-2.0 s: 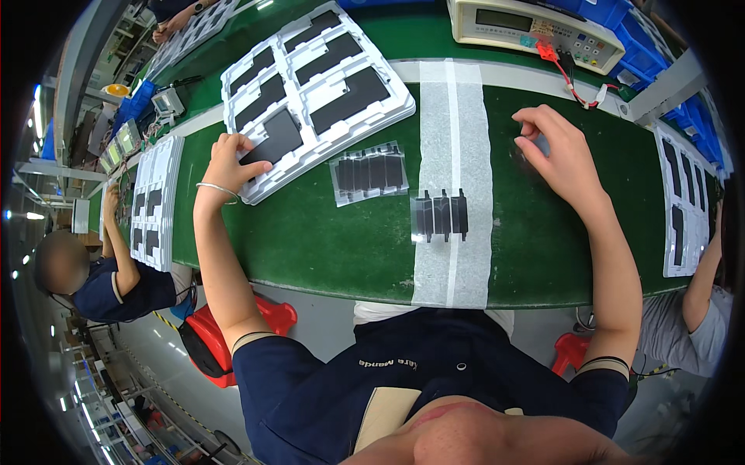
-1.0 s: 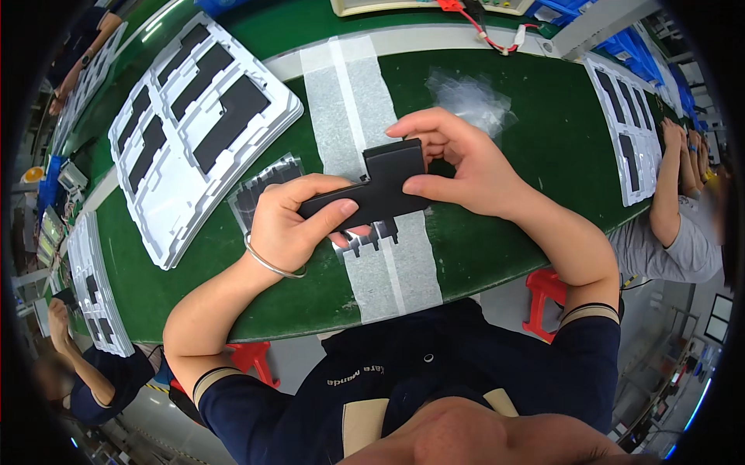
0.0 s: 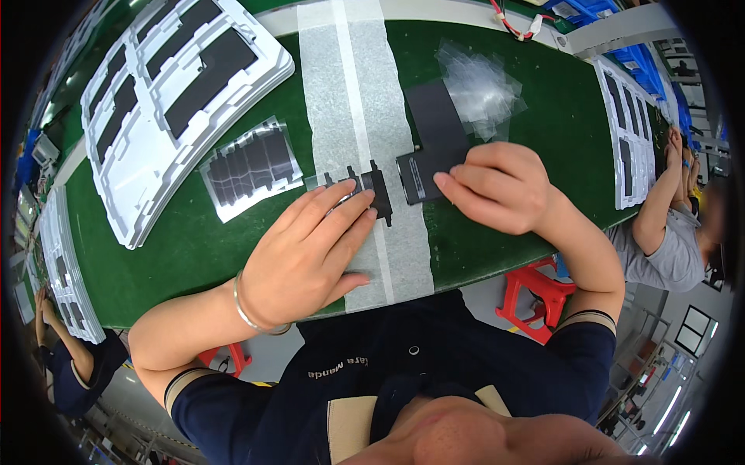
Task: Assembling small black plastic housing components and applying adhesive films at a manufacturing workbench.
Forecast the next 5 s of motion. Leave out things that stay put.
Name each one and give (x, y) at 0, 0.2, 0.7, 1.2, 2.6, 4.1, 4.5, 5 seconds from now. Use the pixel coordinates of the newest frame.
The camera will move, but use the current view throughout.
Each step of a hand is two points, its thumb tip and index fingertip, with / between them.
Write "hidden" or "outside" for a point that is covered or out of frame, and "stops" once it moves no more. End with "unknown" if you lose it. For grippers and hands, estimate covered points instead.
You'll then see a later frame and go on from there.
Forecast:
black L-shaped housing component: (438, 145) (436, 157) (437, 158) (430, 169) (432, 165) (442, 155) (444, 130) (401, 170)
clear film with black adhesive strips: (363, 192) (362, 196) (362, 209) (361, 208) hidden (369, 192) (356, 74) (363, 93)
left hand: (358, 277)/(371, 214) (353, 280)/(370, 217) (342, 284)/(365, 229) (356, 281)/(366, 230) unknown
right hand: (460, 183)/(454, 178) (473, 208)/(464, 186) (465, 212)/(442, 179) (453, 223)/(429, 203) (453, 223)/(429, 202) (445, 198)/(431, 171) (477, 94)/(494, 86) (417, 120)/(413, 119)

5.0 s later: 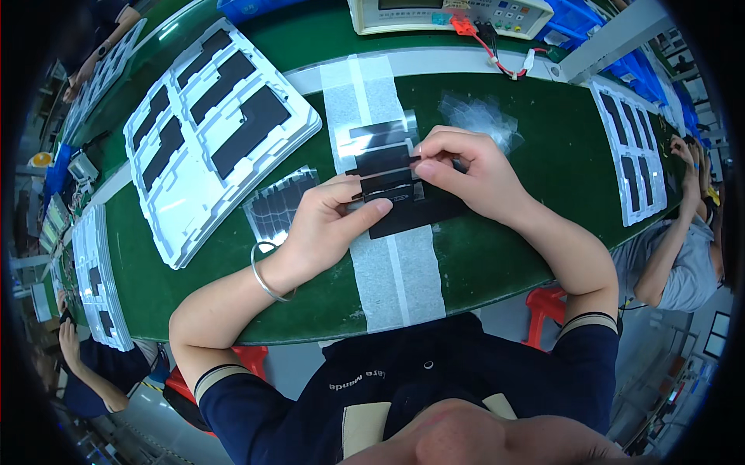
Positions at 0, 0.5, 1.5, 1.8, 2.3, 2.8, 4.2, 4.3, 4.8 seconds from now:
black L-shaped housing component: (413, 209) (405, 218) (393, 196) (405, 200) (386, 194) (386, 200) (399, 219) (399, 221) (409, 219)
clear film with black adhesive strips: (380, 145) (394, 149) stops
left hand: (383, 205)/(387, 195) (384, 211)/(385, 200) (365, 185)/(357, 176) (389, 218)/(379, 158) (366, 196)/(370, 172) (355, 190)/(357, 177) (372, 221)/(376, 209) (376, 220)/(384, 213) (387, 213)/(398, 208)
right hand: (424, 166)/(422, 165) (419, 176)/(434, 175) (393, 204)/(421, 199) (394, 197)/(424, 193) (400, 200)/(415, 188) (409, 197)/(416, 184) (430, 192)/(422, 169) (428, 208)/(420, 187) (417, 205)/(410, 191)

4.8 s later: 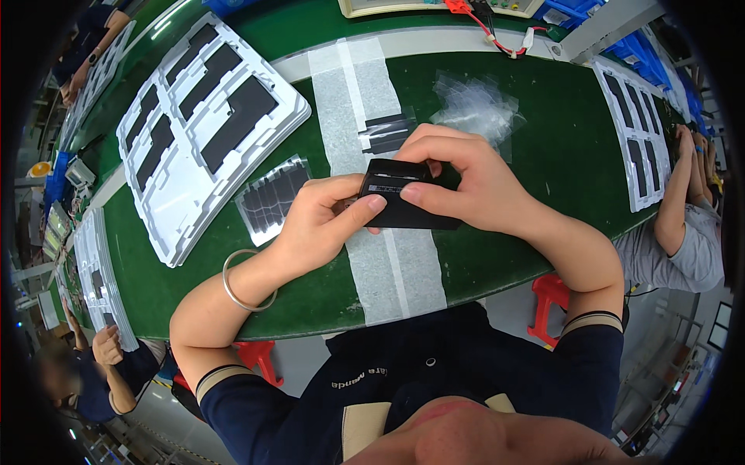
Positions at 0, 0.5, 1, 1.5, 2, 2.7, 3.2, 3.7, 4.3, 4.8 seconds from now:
black L-shaped housing component: (404, 206) (408, 221) (406, 227) (401, 212) (404, 214) (403, 205) (399, 221) (396, 222) (397, 230) (397, 241)
left hand: (381, 200)/(392, 194) (387, 206)/(396, 209) (384, 200)/(393, 212) (369, 182)/(385, 199) (380, 191)/(390, 205) (371, 192)/(391, 189) (370, 194)/(386, 196) (374, 195)/(384, 202) (386, 205)/(386, 214) (392, 204)/(386, 215)
right hand: (411, 190)/(403, 176) (401, 195)/(396, 173) (406, 204)/(382, 170) (436, 158)/(403, 164) (393, 161)/(403, 175) (409, 157)/(417, 174) (408, 179)/(419, 178) (395, 180)/(414, 181) (388, 174)/(413, 182) (388, 177)/(416, 183)

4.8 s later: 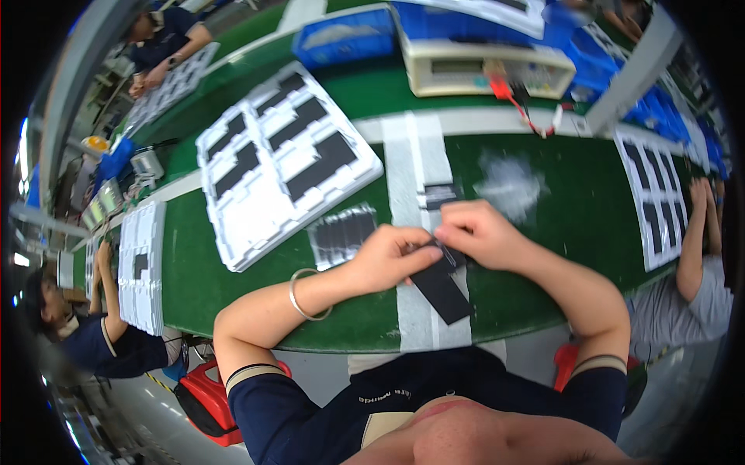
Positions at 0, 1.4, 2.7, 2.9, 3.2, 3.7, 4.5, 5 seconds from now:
black L-shaped housing component: (438, 282) (257, 211) (263, 208) stops
clear film with black adhesive strips: (439, 195) (439, 195) (417, 191) stops
left hand: (437, 253)/(431, 262) (256, 231)/(251, 212) (252, 234)/(241, 204) (247, 233)/(237, 206) (253, 235)/(242, 204) (260, 237)/(246, 207) stops
right hand: (437, 230)/(458, 238) (448, 217)/(449, 239) (418, 246)/(412, 205) (414, 246)/(408, 207) (415, 245)/(408, 209) (413, 247)/(407, 212) stops

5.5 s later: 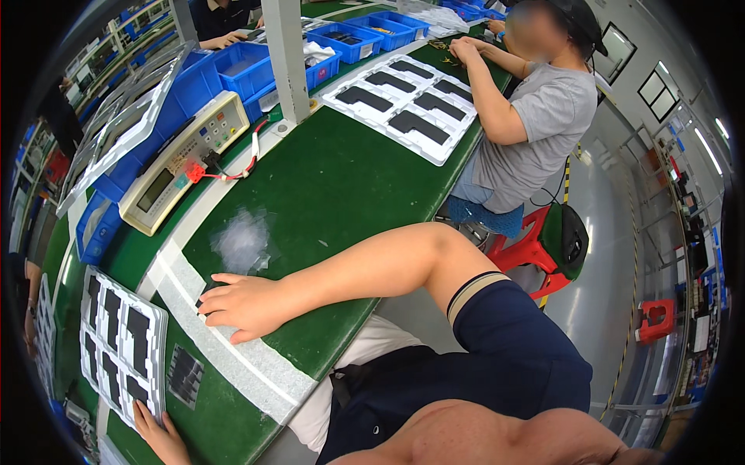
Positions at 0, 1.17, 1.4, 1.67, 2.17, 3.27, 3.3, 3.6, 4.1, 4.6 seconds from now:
black L-shaped housing component: (112, 315) (112, 315) (112, 315) (112, 315) (112, 315) (118, 305) (117, 304) (103, 310) (196, 322) (227, 332)
clear film with black adhesive strips: (206, 300) (275, 404) (222, 361) (214, 360) (223, 362) stops
left hand: (164, 416)/(139, 401) (241, 384)/(240, 361) (234, 358)/(239, 334) (219, 343)/(217, 335) (229, 344)/(217, 327) (117, 338)/(108, 328) (117, 337)/(108, 328) (111, 337)/(105, 334) (162, 346)/(172, 342) (197, 362)/(220, 361)
right hand: (238, 343)/(212, 325) (309, 410)/(300, 408) (265, 373)/(266, 372) (242, 342)/(238, 350) (231, 346)/(201, 324) (246, 306)/(236, 307) (247, 306)/(236, 307) (245, 305)/(237, 306) (211, 296)/(208, 294) (220, 312)/(204, 292)

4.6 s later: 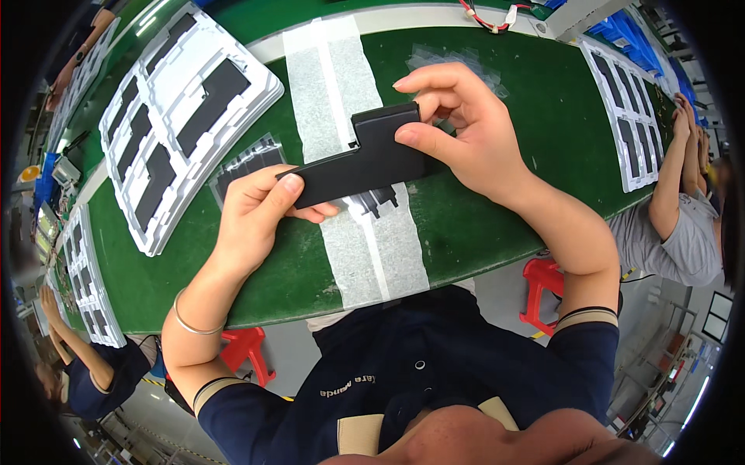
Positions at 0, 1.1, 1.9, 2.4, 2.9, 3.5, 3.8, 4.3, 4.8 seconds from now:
black L-shaped housing component: (367, 160) (363, 165) (406, 124) (423, 170) (421, 170) (422, 178) (424, 174) stops
clear film with black adhesive strips: (372, 201) (372, 201) (359, 185) (360, 200) (357, 210) (365, 205) (362, 206) (366, 206) hidden
left hand: (293, 173)/(320, 186) (292, 172)/(315, 184) (356, 259)/(368, 205) (336, 273)/(354, 229) stops
right hand: (396, 135)/(395, 97) (395, 137)/(378, 111) (449, 151)/(427, 136) (457, 293)/(441, 294) (438, 214)/(405, 178) (439, 216)/(406, 203) (441, 214)/(409, 199) stops

